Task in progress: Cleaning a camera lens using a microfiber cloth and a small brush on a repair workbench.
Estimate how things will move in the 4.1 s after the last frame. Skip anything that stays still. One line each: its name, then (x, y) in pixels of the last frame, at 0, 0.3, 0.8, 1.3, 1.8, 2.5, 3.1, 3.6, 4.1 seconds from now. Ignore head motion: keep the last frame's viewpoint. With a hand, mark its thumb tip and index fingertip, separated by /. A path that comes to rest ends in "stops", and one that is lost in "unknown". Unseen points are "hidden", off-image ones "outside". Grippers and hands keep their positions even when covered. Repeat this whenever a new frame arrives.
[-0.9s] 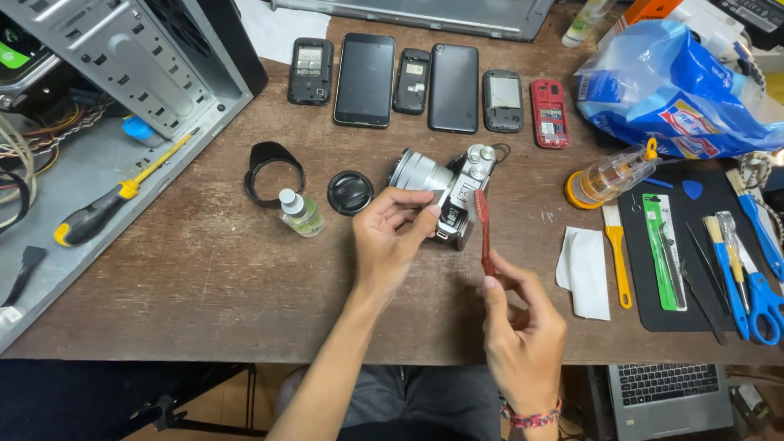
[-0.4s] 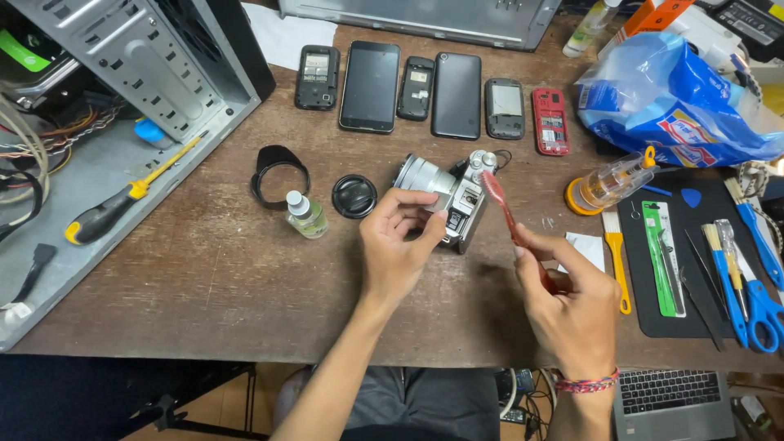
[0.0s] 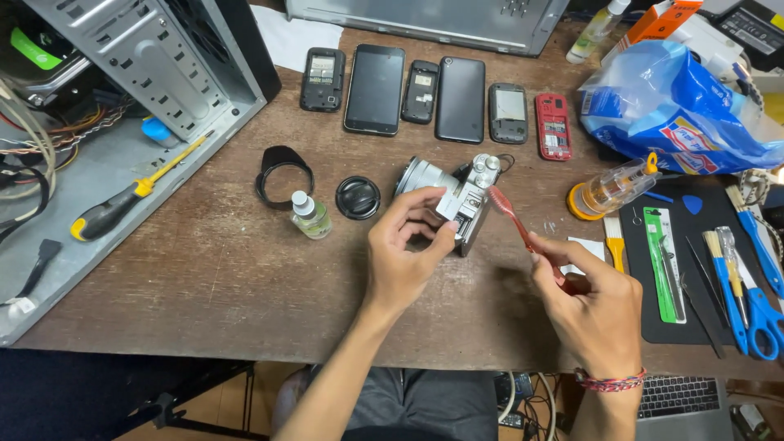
red toothbrush: (524, 236) (514, 229) (506, 233) (501, 252) (506, 238) (495, 241) (492, 240) (500, 224) (491, 242)
left hand: (453, 226)/(442, 192) (450, 246)/(435, 207) (449, 246)/(441, 220) stops
right hand: (538, 263)/(528, 244) (527, 253)/(517, 235) (515, 256)/(505, 240) (514, 277)/(502, 261) (517, 262)/(505, 245) (506, 266)/(495, 249) (497, 261)/(491, 236) (506, 252)/(498, 228) (499, 263)/(492, 237)

